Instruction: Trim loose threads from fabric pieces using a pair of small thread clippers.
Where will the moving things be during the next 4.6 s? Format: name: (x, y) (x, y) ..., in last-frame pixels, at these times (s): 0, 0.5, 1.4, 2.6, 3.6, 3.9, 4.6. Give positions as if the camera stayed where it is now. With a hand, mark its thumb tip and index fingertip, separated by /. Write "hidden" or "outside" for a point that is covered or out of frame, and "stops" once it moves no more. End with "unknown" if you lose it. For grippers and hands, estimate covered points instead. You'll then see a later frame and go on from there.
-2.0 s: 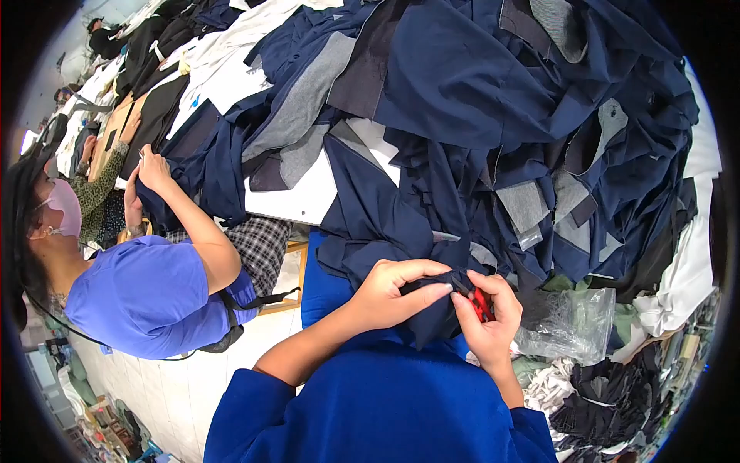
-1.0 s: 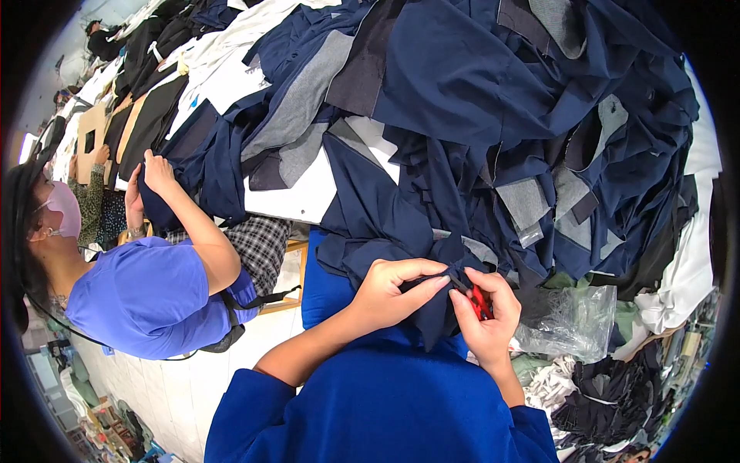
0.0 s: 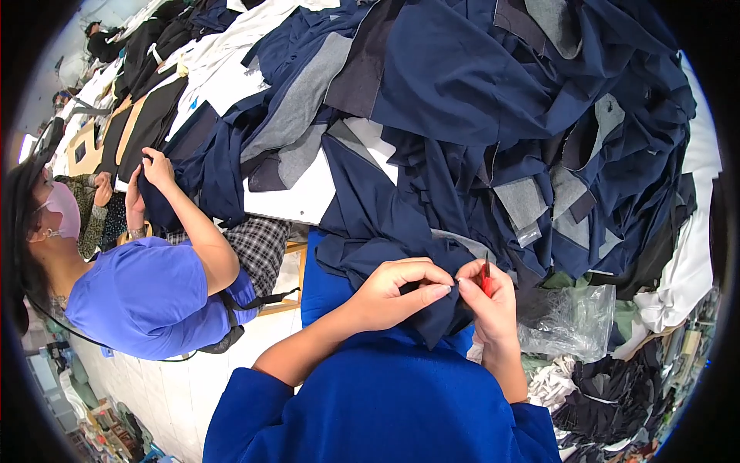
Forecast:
red thread clippers: (486, 281) (476, 275) (473, 299) (466, 304) (468, 278) (463, 300) (461, 294)
left hand: (442, 292)/(448, 286) (442, 289)/(445, 279) (434, 274)/(440, 267) (420, 281)/(431, 274) (426, 290)/(436, 285) (415, 282)/(426, 278) (424, 281)/(435, 276)
right hand: (459, 280)/(456, 273) (452, 270)/(454, 267) (451, 297)/(463, 265) (447, 300)/(455, 270) (459, 286)/(461, 260) (444, 302)/(452, 272) (446, 293)/(452, 267)

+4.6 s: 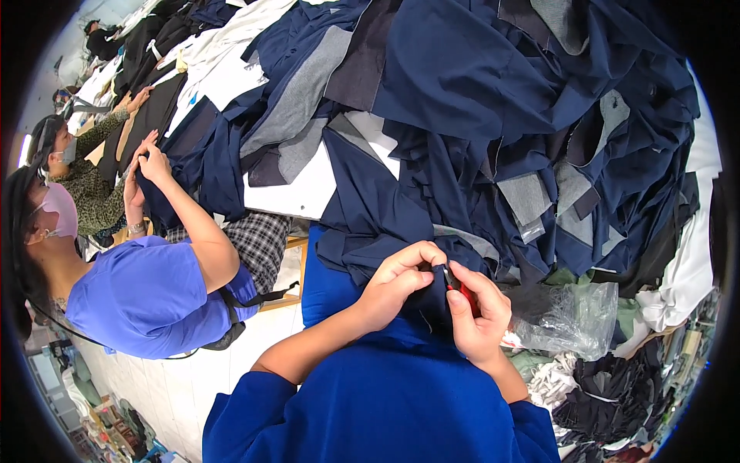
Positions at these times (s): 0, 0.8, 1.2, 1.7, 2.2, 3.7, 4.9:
red thread clippers: (464, 293) (472, 300) (471, 303) (464, 309) (464, 299) (487, 298) (491, 294)
left hand: (426, 279)/(438, 273) (418, 280)/(433, 280) (417, 282)/(435, 283) (418, 288)/(436, 290) (423, 286)/(442, 286) (426, 295)/(442, 297) (446, 282)/(449, 278)
right hand: (449, 291)/(455, 265) (451, 298)/(458, 269) (449, 302)/(457, 275) (448, 308)/(453, 282) (450, 303)/(455, 271) (463, 299)/(474, 274) (455, 290)/(465, 265)

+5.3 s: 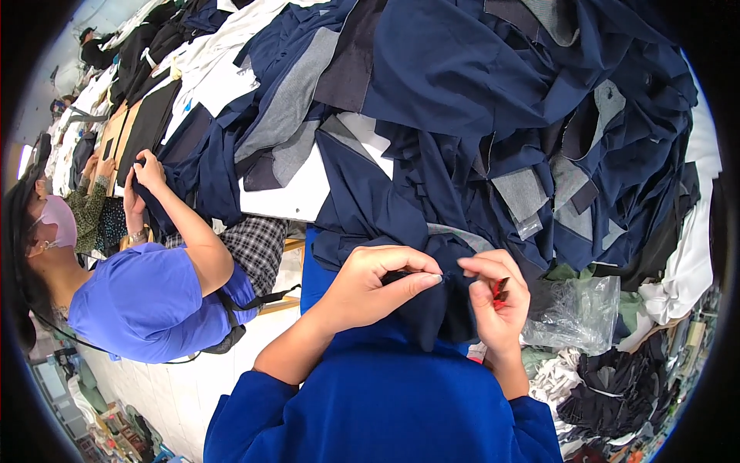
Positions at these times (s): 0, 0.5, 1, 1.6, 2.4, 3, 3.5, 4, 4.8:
red thread clippers: (498, 292) (484, 293) (474, 321) (478, 318) (470, 301) (470, 301) (468, 298) (468, 295) (513, 274)
left hand: (431, 281)/(435, 273) (429, 280)/(435, 255) (433, 280)/(437, 280) (436, 292)/(440, 257) (431, 279)/(430, 228) (430, 277)/(430, 228) (430, 277)/(435, 230) stops
right hand: (460, 285)/(465, 272) (449, 285)/(453, 277) (447, 293)/(455, 287) (449, 293)/(462, 284) (449, 301)/(461, 280) (450, 299)/(460, 278) (450, 297)/(458, 278) (447, 292)/(456, 276) (486, 259)/(487, 257)

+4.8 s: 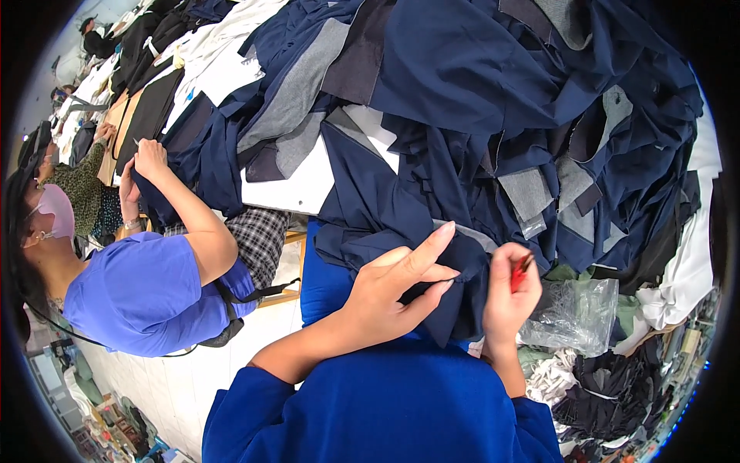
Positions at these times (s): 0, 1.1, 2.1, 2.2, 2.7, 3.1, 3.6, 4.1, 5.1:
red thread clippers: (519, 273) (481, 299) (557, 267) (528, 265) (481, 295) (479, 297) (479, 296) (489, 292) (482, 289)
left hand: (440, 284)/(447, 223) (438, 280)/(423, 205) (442, 277)/(432, 206) (442, 275)/(429, 202) (442, 272)/(436, 205) (437, 269)/(445, 217) (441, 271)/(455, 222) (441, 271)/(457, 223) (441, 277)/(464, 230)
right hand: (492, 258)/(494, 256) (462, 292)/(472, 265) (568, 241)/(558, 228) (538, 255)/(537, 227) (465, 290)/(472, 259) (464, 293)/(472, 264) (465, 290)/(470, 260) (470, 285)/(481, 255) (455, 278)/(463, 268)

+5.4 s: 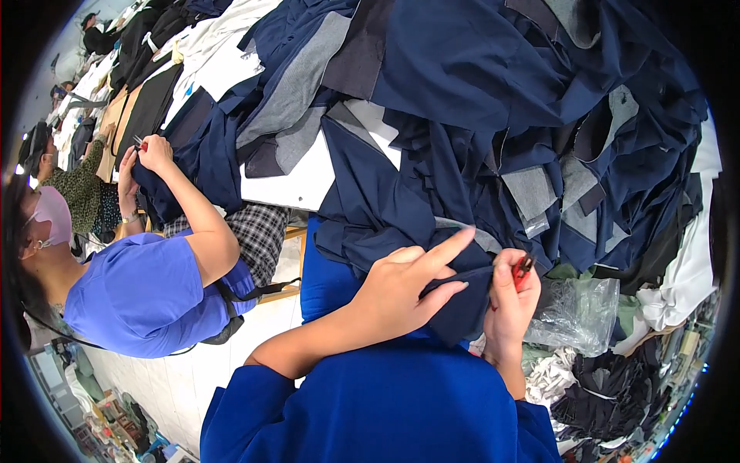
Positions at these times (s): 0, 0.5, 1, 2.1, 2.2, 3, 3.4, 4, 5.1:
red thread clippers: (521, 271) (506, 274) (471, 267) (510, 262) (512, 272) (481, 302) (476, 316) (467, 299) hidden
navy fabric piece with gray trim: (399, 237) (409, 232) (400, 216) (412, 230) (413, 231) (418, 246) (419, 248) (418, 247) (419, 261)
left hand: (458, 288)/(470, 241) (439, 270)/(443, 269) (419, 249)/(425, 243) (442, 267)/(444, 260) (441, 267)/(445, 261) (443, 285)/(447, 280) (439, 291)/(452, 277) (438, 292)/(448, 276) (267, 201)/(272, 185)
right hand: (494, 266)/(494, 262) (477, 258)/(483, 257) (439, 252)/(446, 233) (487, 248)/(482, 248) (492, 255)/(486, 255) (461, 280)/(465, 276) (460, 286)/(465, 286) (457, 294)/(467, 271) (534, 351)/(539, 330)

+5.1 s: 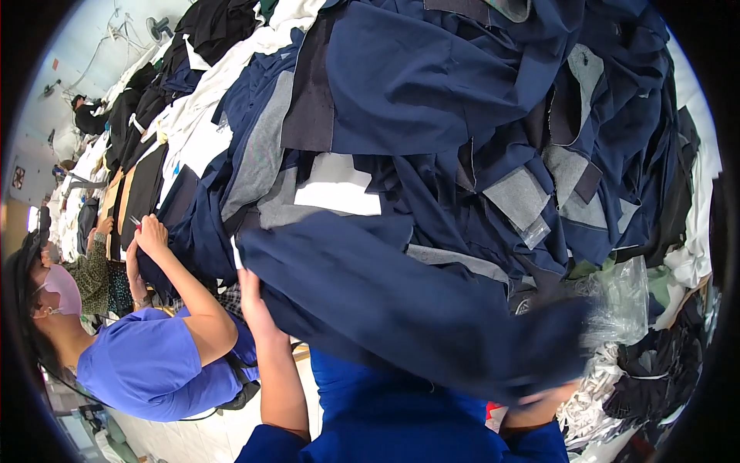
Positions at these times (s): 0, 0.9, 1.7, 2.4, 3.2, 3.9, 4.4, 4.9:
red thread clippers: hidden (542, 343) (534, 299) (498, 291) (498, 320) (515, 311) hidden hidden
navy fabric piece with gray trim: (399, 307) (404, 292) (388, 286) (400, 281) (392, 287) (395, 284) (379, 285) (369, 289)
left hand: (248, 273)/(252, 256) (394, 323)/(389, 313) (456, 270)/(454, 237) (377, 283)/(393, 265) (460, 311)/(458, 297) (348, 265)/(342, 257) (389, 328)/(387, 309) (271, 344)/(294, 313)
right hand: (554, 370)/(554, 347) (542, 331)/(542, 294) (521, 288)/(525, 271) (481, 287)/(488, 261) (500, 300)/(497, 270) (516, 289)/(509, 273) (398, 346)/(398, 310) (411, 306)/(377, 256)

